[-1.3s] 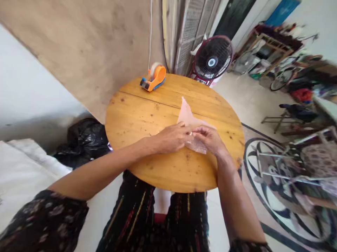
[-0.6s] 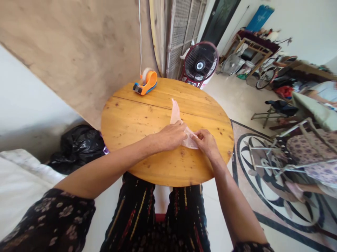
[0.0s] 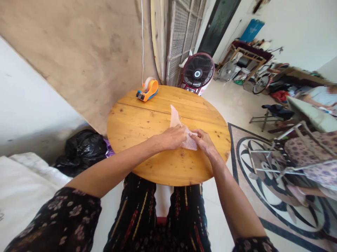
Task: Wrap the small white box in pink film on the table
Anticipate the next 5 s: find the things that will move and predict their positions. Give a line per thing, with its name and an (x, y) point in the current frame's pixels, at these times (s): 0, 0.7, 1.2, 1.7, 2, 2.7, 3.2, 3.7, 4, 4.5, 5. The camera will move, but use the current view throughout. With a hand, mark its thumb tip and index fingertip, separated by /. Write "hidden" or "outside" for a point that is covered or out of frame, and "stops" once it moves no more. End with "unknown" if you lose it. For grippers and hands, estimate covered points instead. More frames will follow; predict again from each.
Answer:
pink wrapping film: (184, 134) (184, 133) (183, 131) (184, 131) (182, 131) (177, 125) (176, 125) (176, 125) (176, 124) (175, 125) (179, 123)
left hand: (182, 140)/(182, 143) (181, 141)/(182, 142) (181, 140)/(182, 142) (182, 141)/(182, 143) (181, 141)/(183, 141) (176, 140)/(185, 128) (177, 139)/(179, 141) (175, 140)/(179, 136) (176, 141)/(178, 138) (179, 142)/(180, 141) (180, 140)/(179, 141)
right hand: (190, 134)/(192, 134) (189, 141)/(193, 144) (192, 136)/(194, 141) (192, 140)/(194, 145) (189, 136)/(191, 141) (182, 135)/(182, 139) (181, 135)/(180, 139) (179, 139)/(177, 138) (181, 139)/(177, 138) (182, 137)/(177, 143) (187, 127)/(186, 122)

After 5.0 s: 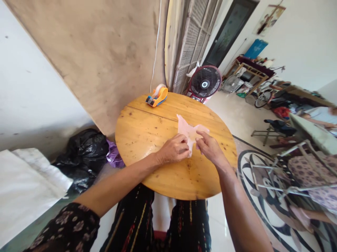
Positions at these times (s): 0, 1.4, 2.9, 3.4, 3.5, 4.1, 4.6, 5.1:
pink wrapping film: (189, 133) (194, 136) (191, 139) (191, 141) (190, 141) (192, 140) (191, 141) (190, 142)
left hand: (190, 151)/(188, 151) (192, 148)/(187, 152) (192, 149)/(195, 135) (192, 149)/(193, 139) (193, 149)/(194, 140) (193, 149)/(192, 144) (193, 149)/(194, 142) (193, 148)/(192, 141)
right hand: (197, 138)/(195, 132) (196, 128)/(198, 130) (195, 126)/(197, 131) (195, 123)/(196, 130) (196, 123)/(197, 130) (202, 127)/(201, 127) (196, 132)/(191, 130) (192, 132)/(189, 127)

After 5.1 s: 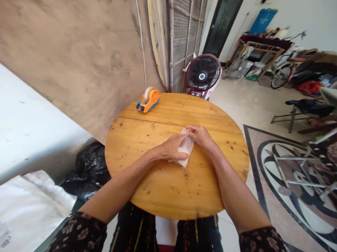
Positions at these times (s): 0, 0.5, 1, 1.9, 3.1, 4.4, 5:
left hand: (188, 155)/(186, 146) (186, 156)/(191, 141) (186, 156)/(190, 147) (186, 155)/(187, 150) (186, 156)/(187, 149) (185, 156)/(186, 154) (183, 156)/(184, 155)
right hand: (188, 134)/(185, 128) (189, 133)/(187, 128) (190, 132)/(197, 127) (184, 130)/(184, 131) (183, 127)/(182, 128) stops

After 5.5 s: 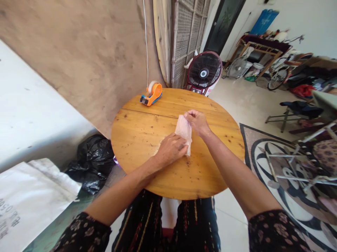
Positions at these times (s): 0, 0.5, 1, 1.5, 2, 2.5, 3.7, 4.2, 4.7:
pink wrapping film: (184, 133) (184, 135) (183, 136) (183, 135) (183, 133) (185, 133) (183, 139) (183, 143) (180, 148)
left hand: (185, 145)/(186, 145) (186, 146)/(186, 144) (185, 146)/(185, 145) (184, 145)/(185, 144) (183, 146)/(184, 144) (183, 145)/(183, 144) (181, 146)/(181, 143) (180, 147)/(175, 145) (178, 159)/(178, 150)
right hand: (185, 115)/(186, 118) (183, 119)/(183, 121) (182, 120)/(181, 121) (183, 120)/(182, 122) (185, 116)/(186, 119) (188, 118)/(189, 120) (188, 128)/(189, 131) (191, 136)/(190, 138) (189, 142)/(188, 145)

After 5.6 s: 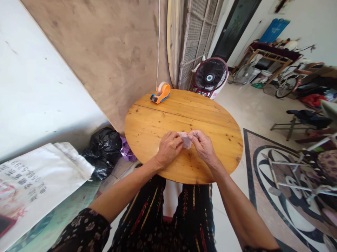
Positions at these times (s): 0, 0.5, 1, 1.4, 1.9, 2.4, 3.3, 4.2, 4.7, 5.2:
pink wrapping film: (185, 139) (184, 140) (185, 139) (187, 139) (184, 139) (185, 139) (186, 144) (188, 140) (188, 129) (187, 132)
left hand: (183, 143)/(183, 143) (182, 145)/(184, 141) (184, 143)/(185, 145) (182, 142)/(182, 146) (182, 141)/(183, 143) (180, 144)/(180, 142) (179, 144)/(186, 142) (181, 140)/(188, 135) (188, 128)/(187, 130) (182, 125)/(180, 130)
right hand: (190, 136)/(189, 138) (191, 138)/(189, 140) (192, 136)/(190, 139) (193, 135)/(192, 137) (189, 142)/(186, 142) (185, 146)/(182, 145) (192, 161)/(187, 151) (192, 143)/(188, 135) (194, 131)/(191, 126) (193, 129)/(192, 125)

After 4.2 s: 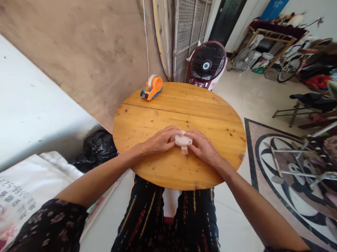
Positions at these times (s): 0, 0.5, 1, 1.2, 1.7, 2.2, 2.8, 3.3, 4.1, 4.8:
pink wrapping film: (183, 141) (183, 128) (183, 131) (185, 132) (184, 133) (185, 135) stops
left hand: (175, 142)/(183, 136) (183, 126)/(182, 129) (176, 123)/(174, 129) (179, 126)/(176, 130) (182, 131)/(181, 131) (182, 132)/(180, 135) (182, 131)/(180, 135) (182, 131)/(181, 135) (182, 134)/(182, 134) (183, 134)/(180, 134)
right hand: (188, 144)/(183, 135) (189, 130)/(186, 124) (188, 128)/(188, 123) (189, 128)/(190, 122) (190, 130)/(193, 121) (190, 131)/(194, 121) (187, 133)/(188, 132) (189, 127)/(188, 123) (188, 121)/(188, 124) (188, 122)/(189, 125)

